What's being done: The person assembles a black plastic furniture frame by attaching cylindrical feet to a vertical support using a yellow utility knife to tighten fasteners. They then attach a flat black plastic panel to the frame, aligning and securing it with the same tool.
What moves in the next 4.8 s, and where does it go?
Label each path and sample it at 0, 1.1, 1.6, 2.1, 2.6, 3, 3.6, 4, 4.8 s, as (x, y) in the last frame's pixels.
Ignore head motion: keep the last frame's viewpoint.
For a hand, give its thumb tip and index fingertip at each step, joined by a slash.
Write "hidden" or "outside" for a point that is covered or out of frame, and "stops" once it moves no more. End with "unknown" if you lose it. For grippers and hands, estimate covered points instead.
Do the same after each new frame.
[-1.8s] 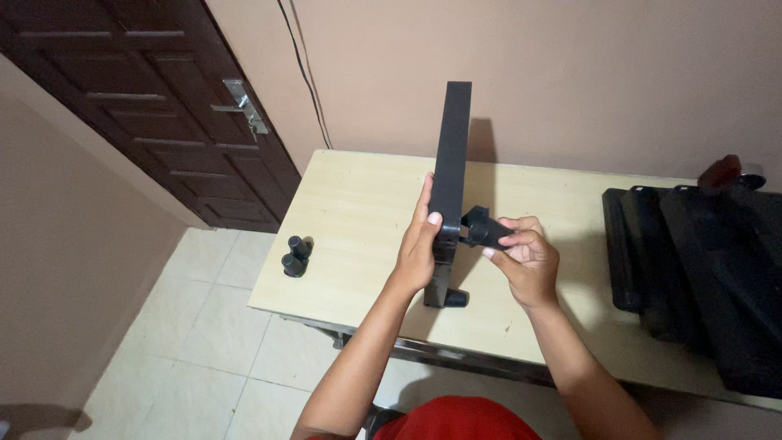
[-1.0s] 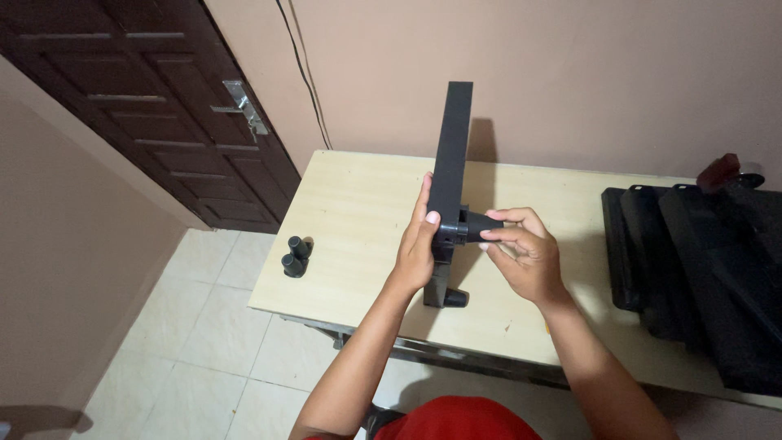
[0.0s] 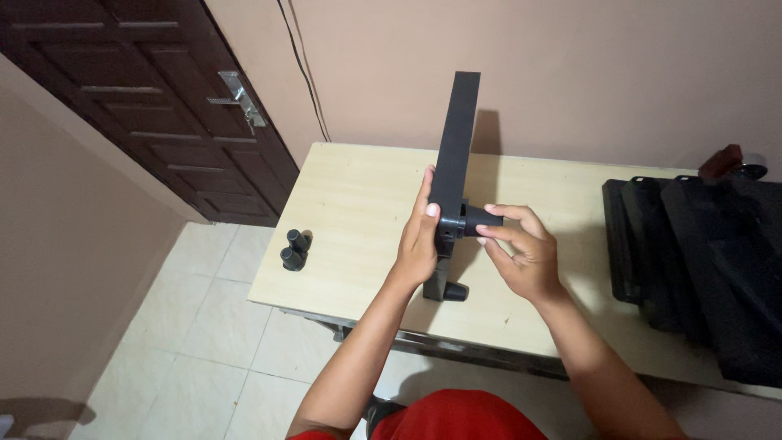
left hand: (430, 205)/(428, 170) (476, 240)/(433, 177) (469, 240)/(428, 179) (471, 238)/(430, 178) (470, 238)/(428, 178) (468, 237)/(427, 177) (426, 179)/(430, 150) (429, 183)/(428, 151) unknown
right hand: (480, 238)/(479, 230) (479, 207)/(481, 200) (472, 207)/(473, 199) (475, 205)/(473, 198) (473, 208)/(472, 199) (485, 213)/(478, 197) (474, 196)/(473, 208) stops

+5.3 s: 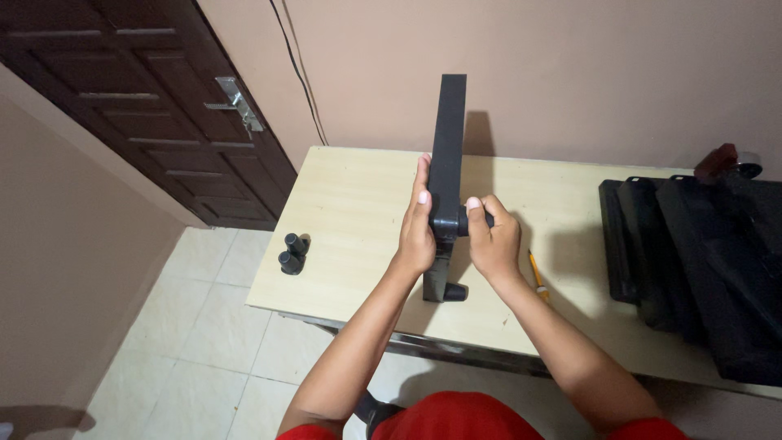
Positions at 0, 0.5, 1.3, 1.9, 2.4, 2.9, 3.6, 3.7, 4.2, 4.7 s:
black plastic frame panel: (446, 189) (443, 197) (446, 196) (442, 199) (437, 204) stops
yellow and white screwdriver: (539, 280) (538, 286) (537, 291) (494, 295) (449, 307) (343, 290) (355, 258) (354, 252) (352, 246) (350, 247)
left hand: (421, 191)/(421, 158) (465, 244)/(420, 185) (457, 243)/(424, 207) (457, 254)/(426, 213) (430, 344)/(429, 306) (333, 315)/(332, 294) (342, 277)/(345, 251) (340, 264)/(340, 242) (337, 257)/(332, 242) (335, 254)/(329, 242)
right hand: (472, 201)/(471, 215) (513, 218)/(479, 211) (534, 299)/(546, 290) (492, 302)/(492, 290) (449, 317)/(457, 299) (462, 250)/(484, 221) (467, 226)/(466, 218) stops

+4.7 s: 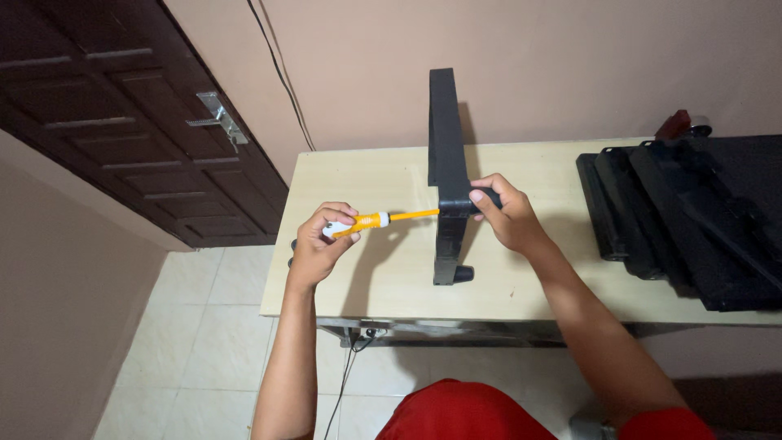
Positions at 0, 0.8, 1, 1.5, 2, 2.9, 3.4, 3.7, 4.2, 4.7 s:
yellow and white screwdriver: (380, 220) (388, 203) (388, 198) stops
left hand: (357, 236)/(352, 224) (365, 183)/(361, 182) (369, 178)/(345, 169) (359, 175)/(352, 177) (359, 176)/(358, 179) (361, 173)/(357, 177) (362, 176)/(358, 177) (357, 176)/(353, 176) stops
right hand: (473, 194)/(469, 187) (473, 194)/(468, 189) (473, 194)/(468, 190) (471, 194)/(465, 192) (474, 185)/(470, 197) (473, 187)/(475, 203) stops

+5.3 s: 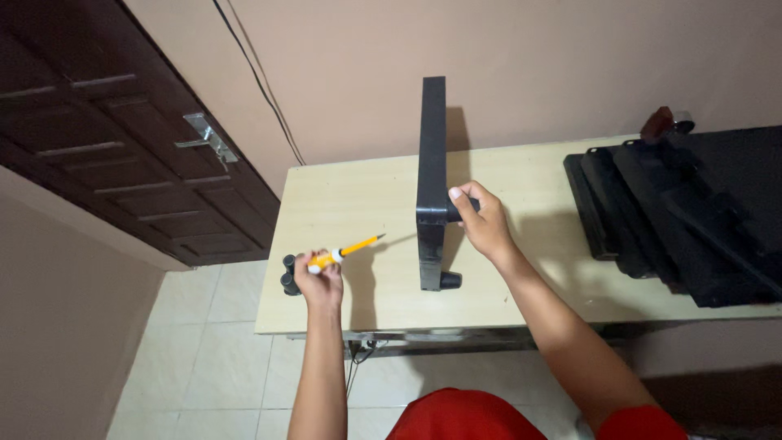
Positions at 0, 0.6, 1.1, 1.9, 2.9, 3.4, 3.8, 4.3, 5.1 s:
black plastic cylindrical foot: (462, 209) (455, 207) (461, 208) (460, 197) (468, 241) (463, 289) (452, 291) stops
yellow and white screwdriver: (338, 254) (350, 281) (434, 283) (483, 201) (490, 247) (484, 292) (475, 290) (471, 291) (478, 291)
left hand: (306, 253)/(312, 256) (317, 284)/(326, 286) (399, 297)/(402, 301) (440, 216)/(421, 195) (426, 158)/(429, 155) (427, 147)/(423, 131) (425, 201)/(423, 180) (431, 261)/(427, 246) (435, 270)/(427, 252)
right hand: (453, 191)/(452, 201) (458, 199)/(453, 199) (451, 304)/(445, 293) (464, 190)/(468, 177) (469, 243)/(464, 235) (463, 299)/(458, 276) (450, 300)/(455, 277) (450, 298)/(456, 279) (459, 294)/(467, 277)

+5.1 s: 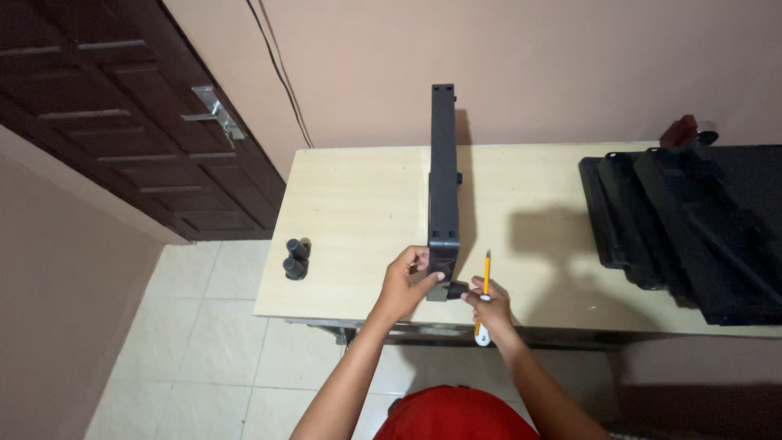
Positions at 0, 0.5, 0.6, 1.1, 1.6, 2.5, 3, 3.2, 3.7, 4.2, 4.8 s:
black plastic cylindrical foot: (293, 269) (293, 269) (293, 269) (293, 269) (346, 272) (386, 244) (390, 238) (403, 243) (454, 277) (489, 236) (474, 237)
yellow and white screwdriver: (485, 299) (508, 305) (511, 305) (519, 270) (517, 273) (522, 273) (527, 304) stops
left hand: (442, 274)/(435, 255) (347, 268)/(332, 256) (317, 264)/(296, 257) (307, 266)/(292, 266) (333, 273)/(348, 266) (386, 270)/(370, 244) (365, 245)/(388, 246) (377, 250)/(396, 257) (452, 298)/(438, 289) (420, 252)/(411, 229) (436, 233)/(419, 195)
right hand: (463, 297)/(472, 279) (502, 296)/(505, 291) (511, 293)/(507, 297) (526, 273)/(539, 265) (521, 280)/(535, 271) (518, 286)/(543, 273) (515, 271)/(543, 256) (497, 267)/(514, 242) (460, 294)/(458, 274) (485, 247)/(495, 218) (471, 247)/(476, 224)

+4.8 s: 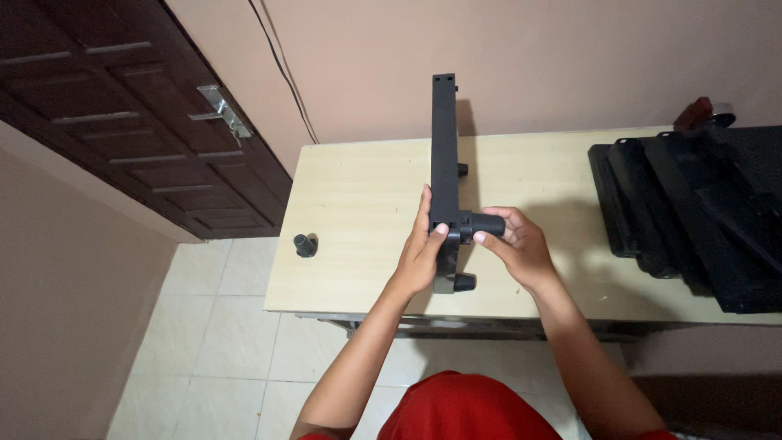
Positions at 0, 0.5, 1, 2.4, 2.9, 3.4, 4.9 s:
yellow and white screwdriver: (536, 294) (536, 294) (536, 294) (536, 294) (536, 294) (536, 294) (528, 254)
left hand: (442, 225)/(424, 187) (442, 224)/(425, 188) (462, 240)/(422, 190) (461, 238)/(423, 188) (461, 239)/(424, 191) (461, 239)/(423, 190) (465, 238)/(448, 195)
right hand: (478, 238)/(483, 215) (477, 243)/(480, 220) (472, 245)/(474, 219) (472, 245)/(470, 218) (472, 245)/(471, 220) (472, 247)/(470, 220) (507, 258)/(531, 244)

